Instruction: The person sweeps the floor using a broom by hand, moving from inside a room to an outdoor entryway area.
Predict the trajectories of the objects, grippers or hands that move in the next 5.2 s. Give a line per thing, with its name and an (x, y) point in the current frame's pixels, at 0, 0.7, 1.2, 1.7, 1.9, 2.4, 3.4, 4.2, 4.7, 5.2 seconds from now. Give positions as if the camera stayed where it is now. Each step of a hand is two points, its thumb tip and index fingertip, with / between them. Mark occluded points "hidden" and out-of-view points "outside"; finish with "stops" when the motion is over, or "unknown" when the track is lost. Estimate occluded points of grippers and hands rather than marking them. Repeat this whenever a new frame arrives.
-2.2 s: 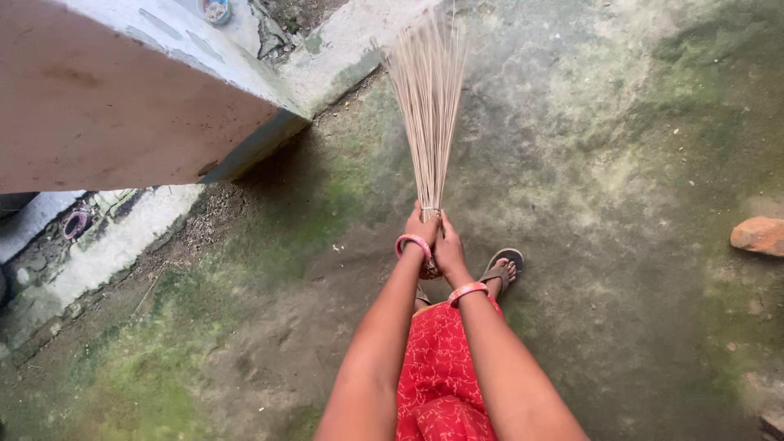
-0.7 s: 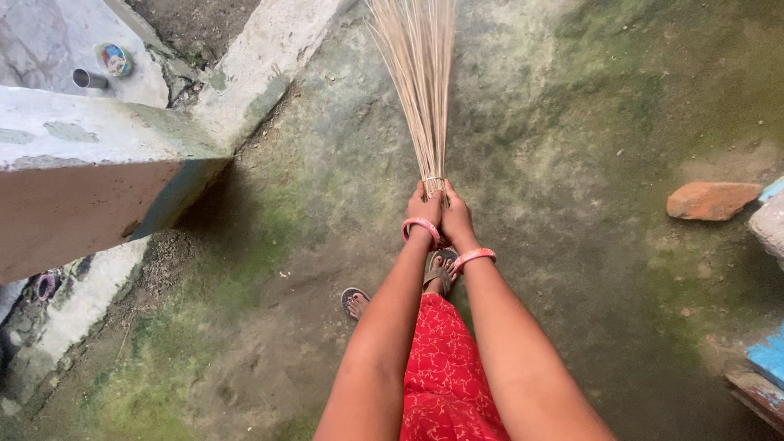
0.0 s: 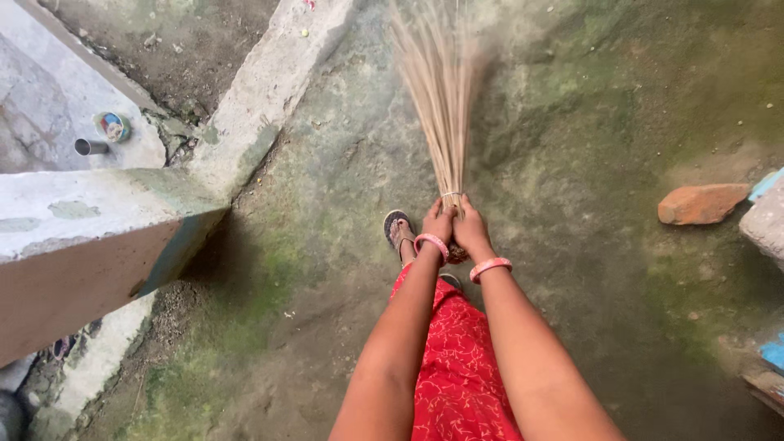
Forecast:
straw stick broom: (446, 135) (476, 78) (545, 22) outside outside outside outside outside outside outside
left hand: (457, 210)/(446, 198) (456, 148)/(450, 144) (480, 110)/(473, 90) (460, 78)/(447, 75) (489, 55)/(473, 38) (503, 44)/(487, 53) outside outside outside outside
right hand: (457, 211)/(465, 196) (459, 148)/(461, 145) (476, 118)/(486, 110) (460, 72)/(469, 61) (485, 56)/(499, 33) (510, 29)/(514, 26) outside outside outside outside

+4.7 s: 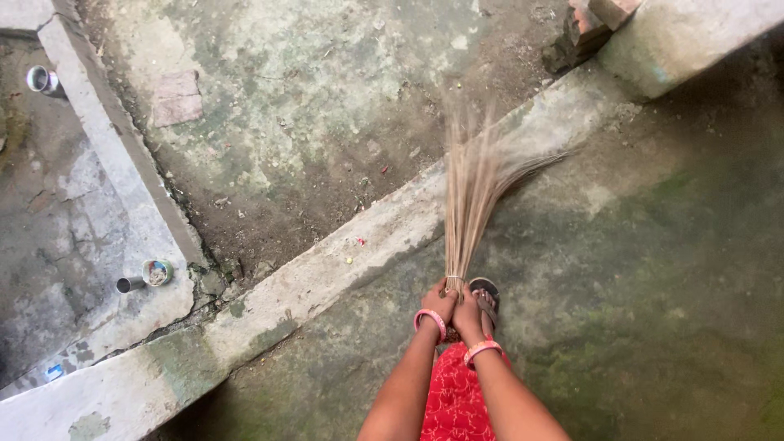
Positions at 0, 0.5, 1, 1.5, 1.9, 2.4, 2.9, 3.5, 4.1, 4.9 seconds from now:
straw stick broom: (466, 220) (525, 197) (430, 161) (373, 214) (395, 276) (351, 208) (389, 230) (344, 218) (273, 229) (283, 200)
left hand: (454, 292)/(445, 277) (479, 265)/(472, 252) (453, 251)/(435, 235) (433, 272)/(422, 267) (456, 277)/(452, 276) (421, 267)/(390, 263) (429, 263)/(404, 257) (382, 235)/(362, 237) (331, 237)/(316, 247) (315, 220)/(305, 221)
right hand: (454, 288)/(456, 283) (474, 264)/(478, 256) (447, 251)/(455, 232) (435, 271)/(434, 250) (449, 296)/(447, 291) (417, 267)/(412, 239) (419, 267)/(419, 259) (372, 241)/(372, 227) (325, 240)/(324, 229) (302, 223)/(306, 215)

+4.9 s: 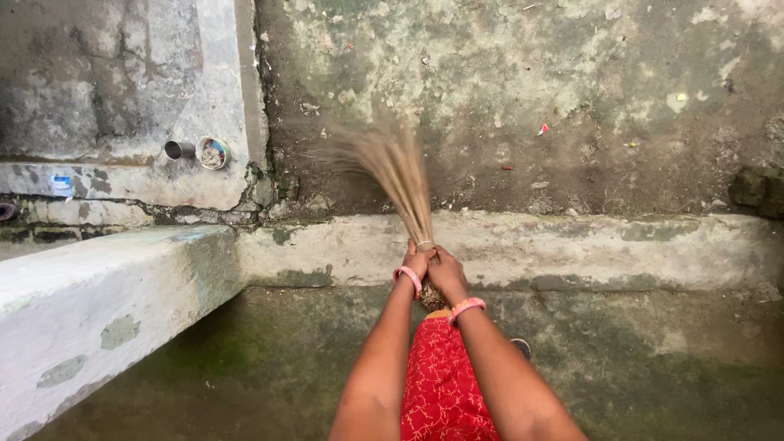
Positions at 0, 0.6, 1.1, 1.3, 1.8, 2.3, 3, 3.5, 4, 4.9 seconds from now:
straw stick broom: (410, 206) (355, 160) (487, 38) (392, 26) (468, 43) (360, 60) outside outside outside (487, 36)
left hand: (430, 246)/(413, 230) (405, 212)/(384, 198) (460, 137)/(445, 112) (427, 124)/(410, 112) (450, 131)/(438, 107) (398, 126)/(387, 114) (397, 56)/(379, 42) (439, 29)/(425, 4) (466, 46)/(460, 24) (401, 45)/(420, 43)
right hand: (426, 260)/(430, 245) (403, 225)/(408, 201) (451, 135)/(475, 118) (426, 121)/(438, 92) (441, 123)/(453, 109) (388, 129)/(393, 107) (385, 65)/(394, 49) (435, 19)/outside (461, 37)/(481, 23) outside/(415, 9)

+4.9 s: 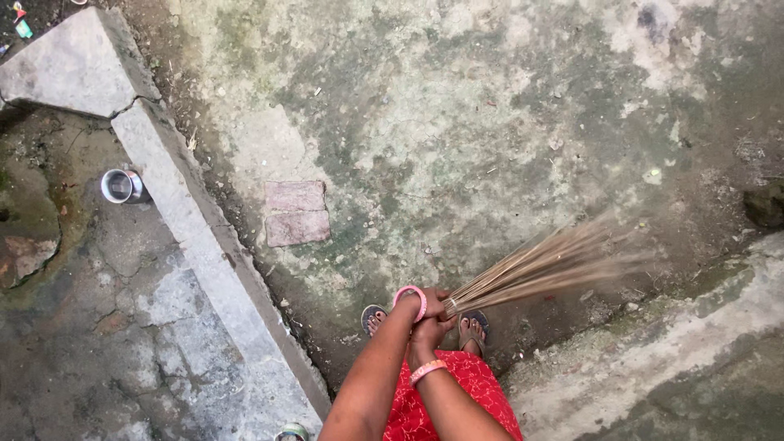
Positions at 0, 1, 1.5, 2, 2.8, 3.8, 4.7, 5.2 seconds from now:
straw stick broom: (514, 278) (439, 190) (496, 201) (608, 220) (663, 190) (564, 40) outside (726, 8)
left hand: (443, 315)/(450, 291) (430, 257)/(420, 238) (480, 249)/(468, 245) (539, 255)/(532, 240) (595, 230)/(583, 218) (560, 121)/(550, 110) (606, 52)/(587, 36) (695, 32)/(668, 46)
right hand: (414, 295)/(440, 283) (422, 256)/(429, 244) (477, 242)/(473, 238) (532, 249)/(536, 244) (600, 225)/(589, 220) (566, 108)/(572, 101) (613, 36)/(620, 25) (685, 39)/(665, 40)

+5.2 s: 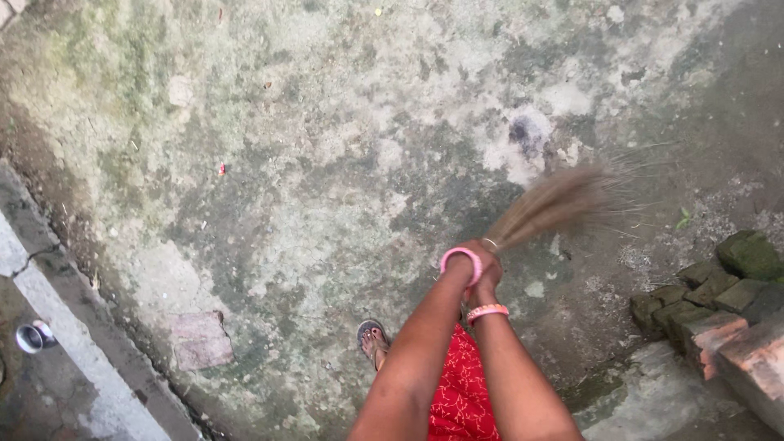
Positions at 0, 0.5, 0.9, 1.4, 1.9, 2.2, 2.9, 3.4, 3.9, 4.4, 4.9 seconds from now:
straw stick broom: (527, 218) (482, 112) (436, 119) (372, 237) (298, 215) (302, 238) (181, 316) (189, 222) (176, 262) (120, 290) (158, 141)
left hand: (490, 254)/(479, 248) (469, 218)/(456, 197) (447, 223)/(429, 204) (433, 258)/(424, 262) (382, 252)/(362, 248) (352, 258)/(343, 255) (254, 308)/(250, 303) (244, 285)/(229, 276) (225, 287)/(228, 284) (194, 289)/(191, 286) (212, 215)/(200, 206)
right hand: (494, 244)/(481, 237) (469, 208)/(474, 198) (441, 220)/(453, 200) (431, 273)/(429, 262) (381, 267)/(370, 241) (349, 272)/(352, 261) (248, 321)/(238, 301) (232, 299)/(233, 270) (201, 301)/(211, 281) (179, 304)/(176, 284) (191, 225)/(198, 194)

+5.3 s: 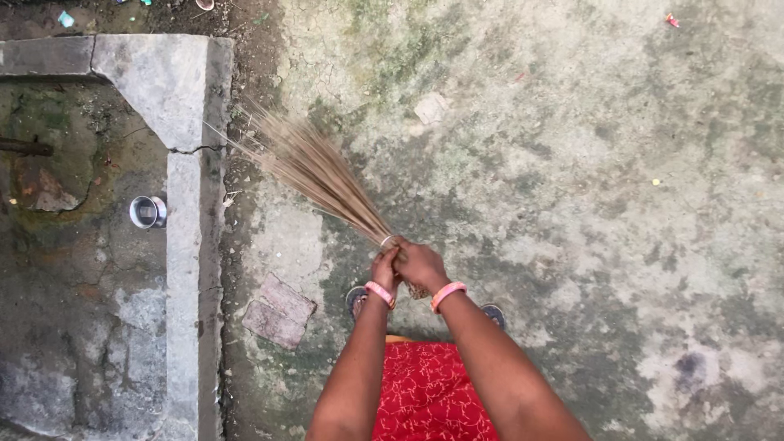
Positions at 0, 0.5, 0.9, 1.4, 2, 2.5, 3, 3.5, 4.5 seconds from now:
straw stick broom: (341, 198) (412, 109) (373, 134) (455, 106) (500, 118) (500, 153) (483, 144) (547, 133) (602, 193)
left hand: (395, 248)/(396, 243) (410, 209)/(402, 190) (408, 174)/(403, 169) (464, 163)/(453, 140) (504, 168)/(484, 142) (525, 196)/(501, 179) (511, 184)/(493, 165) (511, 177)/(512, 143) (529, 185)/(550, 174)
right hand: (398, 261)/(399, 240) (399, 218)/(415, 193) (405, 186)/(406, 172) (455, 173)/(465, 155) (495, 178)/(499, 166) (519, 210)/(520, 197) (504, 204)/(512, 188) (533, 186)/(536, 176) (584, 148)/(591, 139)

